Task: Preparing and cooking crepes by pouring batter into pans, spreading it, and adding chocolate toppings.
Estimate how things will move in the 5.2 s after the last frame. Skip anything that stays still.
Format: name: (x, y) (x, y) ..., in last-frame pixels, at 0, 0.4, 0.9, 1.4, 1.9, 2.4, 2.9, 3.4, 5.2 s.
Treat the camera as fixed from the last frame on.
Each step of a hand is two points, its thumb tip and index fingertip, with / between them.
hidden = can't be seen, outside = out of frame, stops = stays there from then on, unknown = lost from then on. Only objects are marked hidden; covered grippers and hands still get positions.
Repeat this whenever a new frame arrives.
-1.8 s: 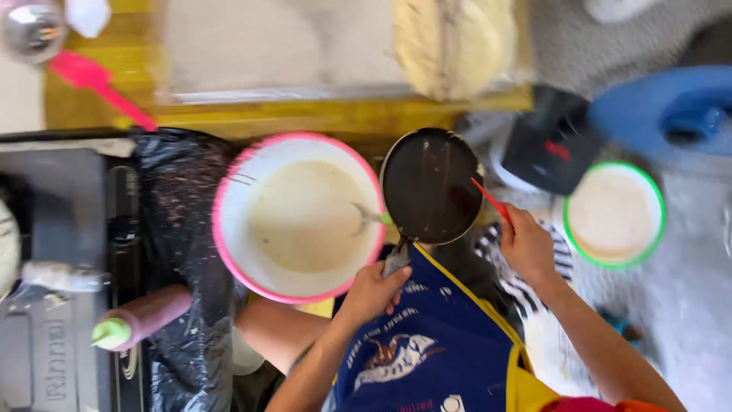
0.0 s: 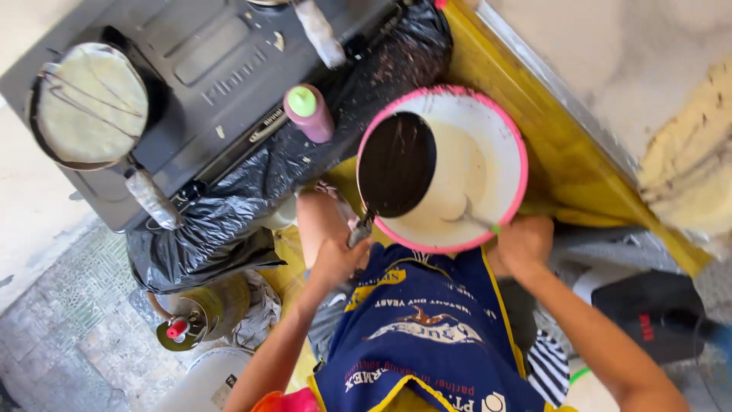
small black frying pan with wrapped handle: (397, 164) (417, 182) (427, 160) (431, 146) (477, 190) (491, 195) (446, 182) (445, 184) (119, 114)
small black frying pan with wrapped handle: (89, 105) (89, 105) (89, 105) (89, 105) (89, 105) (89, 105) (89, 105) (89, 105) (584, 126)
metal ladle with green handle: (480, 223) (514, 228) (503, 196) (509, 185) (529, 200) (556, 209) (537, 217) (481, 241) (489, 263)
left hand: (375, 244)/(357, 261) (370, 240)/(348, 242) (393, 221)/(384, 237) (408, 239)/(411, 251) (439, 232)/(428, 251) (435, 261)/(422, 270) (399, 245)/(381, 247) (376, 230)/(373, 236) (118, 210)/(170, 189)
right hand: (508, 227)/(514, 232) (572, 255)/(566, 240) (565, 253)/(555, 224) (581, 253)/(571, 223) (575, 262)/(580, 234) (594, 275)/(605, 250) (565, 262)/(571, 244) (508, 263)/(502, 254) (616, 267)/(574, 229)

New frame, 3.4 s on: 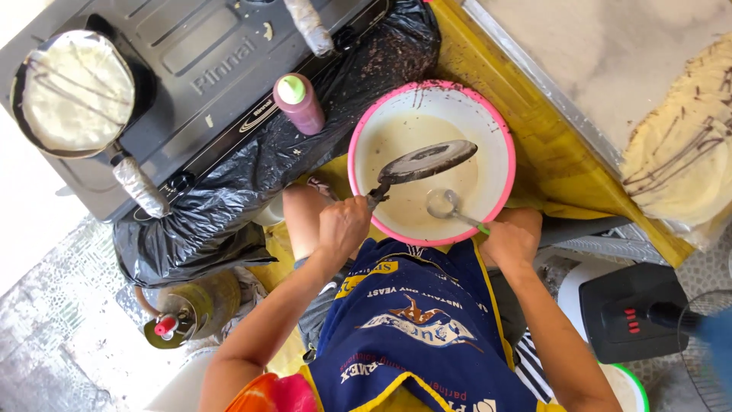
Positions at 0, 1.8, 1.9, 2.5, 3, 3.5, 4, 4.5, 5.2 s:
small black frying pan with wrapped handle: (428, 161) (93, 95) (75, 119) stops
small black frying pan with wrapped handle: (74, 93) (552, 89) (609, 114) outside outside (196, 148) (283, 170) (455, 191) (230, 162)
metal ladle with green handle: (465, 219) (474, 240) stops
chocolate squeeze bottle with green cap: (300, 104) (300, 104) (300, 104) (300, 104) (300, 104) (300, 104) (373, 164) (518, 253) (354, 140)
left hand: (361, 206)/(357, 212) (94, 189)/(149, 169) (98, 187)/(151, 170) unknown
right hand: (492, 237)/(486, 230) (590, 220)/(551, 189) (623, 236)/(593, 200) (731, 185)/outside (711, 137)/(727, 122) (370, 187)/(368, 185) (354, 179)/(376, 132) (481, 254)/(502, 217) (343, 157)/(361, 108)

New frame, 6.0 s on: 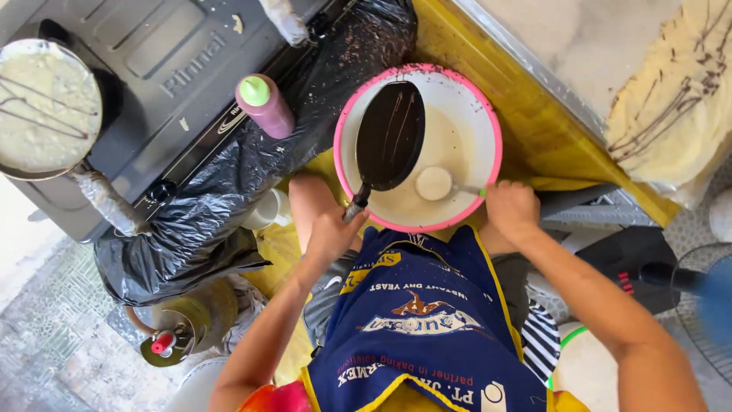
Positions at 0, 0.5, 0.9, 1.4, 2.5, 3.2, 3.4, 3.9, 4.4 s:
small black frying pan with wrapped handle: (390, 135) (397, 134) (387, 115) (394, 102) (460, 145) (414, 138) (415, 136) (412, 133) (395, 66)
small black frying pan with wrapped handle: (280, 14) (280, 14) (280, 14) (280, 14) (280, 14) (280, 14) (280, 14) (280, 14) outside
metal ladle with green handle: (469, 190) (486, 174) (468, 134) (473, 126) (525, 147) (482, 189) (462, 206) (461, 207) (466, 219)
left hand: (369, 216)/(346, 230) (364, 199)/(351, 211) (364, 179)/(361, 199) (389, 197)/(393, 211) (415, 219)/(406, 233) (372, 209)/(348, 212) (366, 210)/(345, 210) (369, 205)/(353, 209) (370, 157)/(372, 172)
right hand: (499, 196)/(500, 198) (551, 205)/(538, 182) (533, 175)/(517, 147) (545, 174)/(528, 147) (558, 205)/(570, 180) (511, 217)/(508, 199) (487, 220)/(479, 213) (488, 222)/(489, 220) outside

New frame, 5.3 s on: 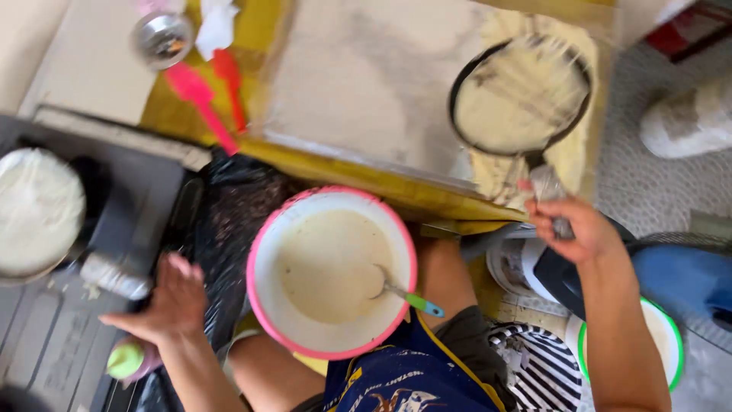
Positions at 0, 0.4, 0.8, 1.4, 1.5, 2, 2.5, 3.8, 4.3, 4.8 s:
small black frying pan with wrapped handle: (520, 96) (540, 42) (554, 12) outside outside (160, 398) (311, 313) (209, 350) (243, 342) (215, 340)
metal ladle with green handle: (403, 294) (403, 294) (403, 294) (403, 294) (403, 294) (403, 294) hidden (375, 275) (385, 258) (318, 280)
chocolate squeeze bottle with green cap: (137, 359) (137, 359) (137, 359) (137, 359) (137, 359) (261, 300) (411, 314) (133, 341) stops
left hand: (106, 322)/(163, 260) (268, 301)/(316, 302) (335, 301)/(354, 300) outside outside outside (346, 364)/(346, 366) (277, 407)/outside (270, 354)/(252, 360) (264, 342)/(271, 356)
right hand: (545, 207)/(525, 185) (560, 130)/(581, 95) (571, 106)/(594, 67) (217, 354)/(218, 333) (186, 372)/(169, 313) (249, 317)/(255, 262) (392, 327)/(396, 275) (380, 269)/(394, 267) (436, 264)/(431, 252) (385, 295)/(360, 284)

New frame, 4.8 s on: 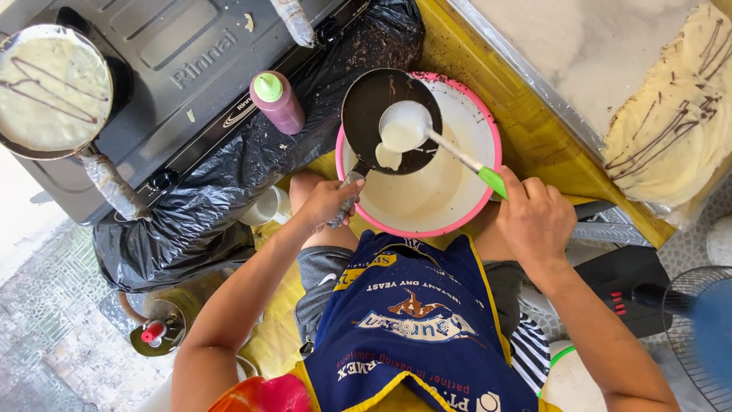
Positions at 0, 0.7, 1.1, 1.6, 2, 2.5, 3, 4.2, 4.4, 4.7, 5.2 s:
small black frying pan with wrapped handle: (49, 90) (49, 90) (49, 90) (49, 90) (49, 90) (49, 90) (49, 90) (49, 90) (49, 90) (49, 90) outside
small black frying pan with wrapped handle: (391, 121) (397, 107) (434, 154) (435, 153) (449, 143) (434, 139) (434, 152) (408, 156) (413, 152) (465, 148) (200, 62)
metal ladle with green handle: (455, 151) (469, 153) (484, 153) (510, 156) (495, 163) (477, 161) (496, 128) (455, 213) (459, 215) (465, 218) (475, 222)
left hand: (362, 183)/(355, 202) (390, 205)/(391, 212) (403, 196)/(396, 217) (399, 229)/(393, 237) (408, 229)/(403, 238) (400, 220)/(394, 232) (400, 225)/(394, 237) (363, 211)/(343, 211) (381, 218)/(370, 223) (405, 214)/(408, 212) (201, 144)/(220, 158)
right hand: (518, 192)/(505, 168) (543, 205)/(527, 176) (529, 201)/(532, 175) (558, 216)/(561, 187) (563, 232)/(553, 201) (538, 210)/(530, 193) (539, 187)/(543, 168) (484, 232)/(475, 220) (465, 226)/(471, 209) (189, 186)/(199, 187) (117, 65)/(103, 81)

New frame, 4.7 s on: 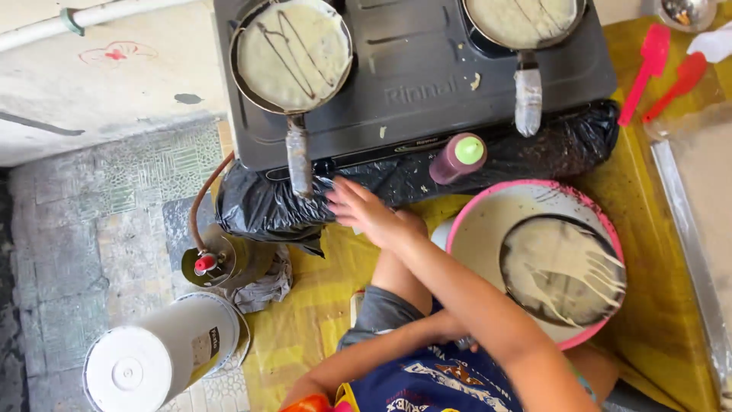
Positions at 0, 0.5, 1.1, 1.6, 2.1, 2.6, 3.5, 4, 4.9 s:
small black frying pan with wrapped handle: (292, 53) outside outside outside outside (460, 131) (509, 268) (548, 283) (452, 210)
small black frying pan with wrapped handle: (562, 270) (378, 76) (268, 58) (263, 60) (258, 62) stops
chocolate squeeze bottle with green cap: (457, 159) (457, 159) (457, 159) (457, 159) (457, 159) (498, 211) (566, 297) (615, 387) (421, 147)
left hand: (481, 300)/(483, 298) (365, 153)/(368, 169) (302, 120)/(329, 130) unknown
right hand: (342, 183)/(335, 182) (435, 111)/(390, 102) outside/(684, 381) outside outside (504, 284)/(473, 278) (540, 313)/(570, 286) (586, 376)/(616, 353) (503, 320)/(519, 307)

